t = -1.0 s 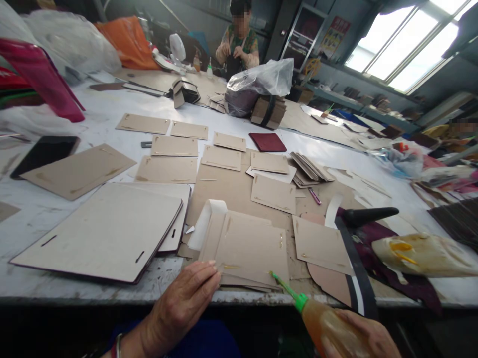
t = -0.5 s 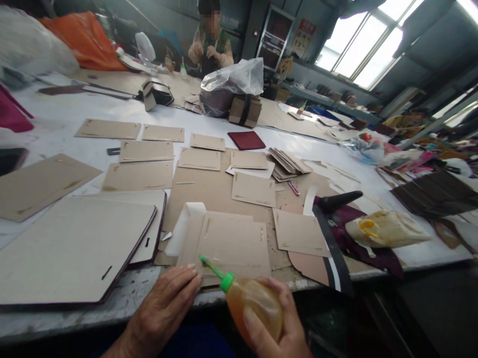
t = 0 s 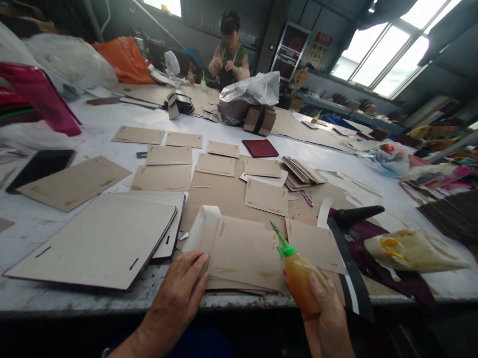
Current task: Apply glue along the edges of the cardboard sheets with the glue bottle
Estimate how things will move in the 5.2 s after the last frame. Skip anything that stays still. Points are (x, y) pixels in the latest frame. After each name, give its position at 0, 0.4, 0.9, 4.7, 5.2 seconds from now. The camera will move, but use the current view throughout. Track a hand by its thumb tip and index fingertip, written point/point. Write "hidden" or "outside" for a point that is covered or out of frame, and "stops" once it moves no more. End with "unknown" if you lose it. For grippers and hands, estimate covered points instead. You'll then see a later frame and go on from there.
tan cardboard sheet: (246, 252) (246, 252) (254, 256) (319, 191) (315, 191)
left hand: (204, 275)/(209, 259) (202, 276)/(211, 260) (200, 276)/(210, 262) (310, 184)/(305, 187) (296, 172)/(297, 175)
right hand: (312, 274)/(311, 267) (304, 266)/(303, 261) (305, 264)/(309, 261) unknown

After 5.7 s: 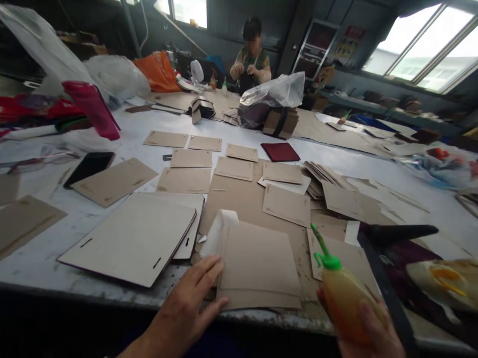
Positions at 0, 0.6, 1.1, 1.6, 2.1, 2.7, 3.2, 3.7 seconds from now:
glue bottle with green nozzle: (347, 301) (315, 290) (331, 305) (393, 348) (384, 351) (387, 347) (381, 352) outside
stack of tan cardboard sheets: (258, 261) (258, 261) (258, 261) (237, 185) (231, 194) (267, 262) (256, 247) (256, 242)
left hand: (221, 291)/(225, 266) (214, 277)/(223, 260) (222, 295)/(238, 280) (209, 186)/(215, 185) (218, 183)/(220, 181) (235, 273)/(256, 273) (237, 260)/(247, 256) (241, 290)/(253, 249)
right hand: (355, 296)/(353, 286) (322, 284)/(325, 275) (345, 300)/(338, 291) (423, 347)/(384, 320) (413, 350)/(383, 319) (419, 348)/(384, 319) outside/(378, 321) outside/(392, 334)

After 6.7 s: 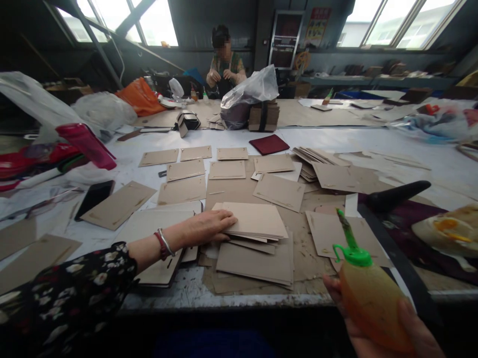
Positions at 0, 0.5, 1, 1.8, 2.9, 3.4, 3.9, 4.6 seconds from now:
glue bottle with green nozzle: (372, 302) hidden hidden (314, 263) hidden hidden (342, 262) (306, 251)
stack of tan cardboard sheets: (252, 222) (253, 215) (257, 221) (253, 227) (220, 211) (251, 239) (256, 246) (261, 254)
tan cardboard sheet: hidden hidden hidden hidden (223, 209) (252, 239) (256, 246) (261, 252)
left hand: (226, 237)/(235, 225) (218, 217)/(230, 218) (222, 227)/(225, 230) (227, 238)/(237, 237) (203, 200)/(204, 196) (236, 216)/(235, 212) (249, 227)/(248, 211) (230, 249)/(226, 227)

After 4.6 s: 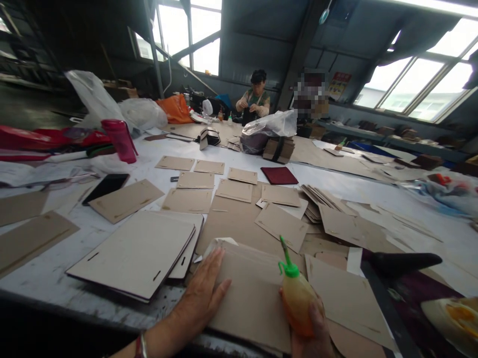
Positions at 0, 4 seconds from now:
glue bottle with green nozzle: (300, 301) (344, 336)
left hand: (221, 277)/(222, 250) (205, 309)/(216, 299)
right hand: (314, 300)/(309, 290) (333, 333)/(347, 311)

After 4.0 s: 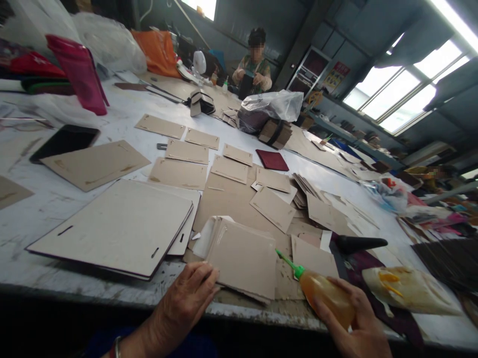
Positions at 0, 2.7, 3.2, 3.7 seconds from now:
left hand: (211, 282)/(222, 273) (204, 287)/(214, 282) (202, 288)/(212, 283) (200, 276)/(208, 261)

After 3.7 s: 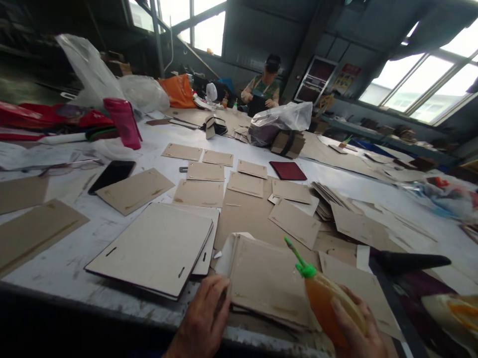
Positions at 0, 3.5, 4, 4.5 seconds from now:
glue bottle with green nozzle: hidden hidden (358, 316) (335, 316)
left hand: (222, 300)/(230, 284) (225, 304)/(238, 298) stops

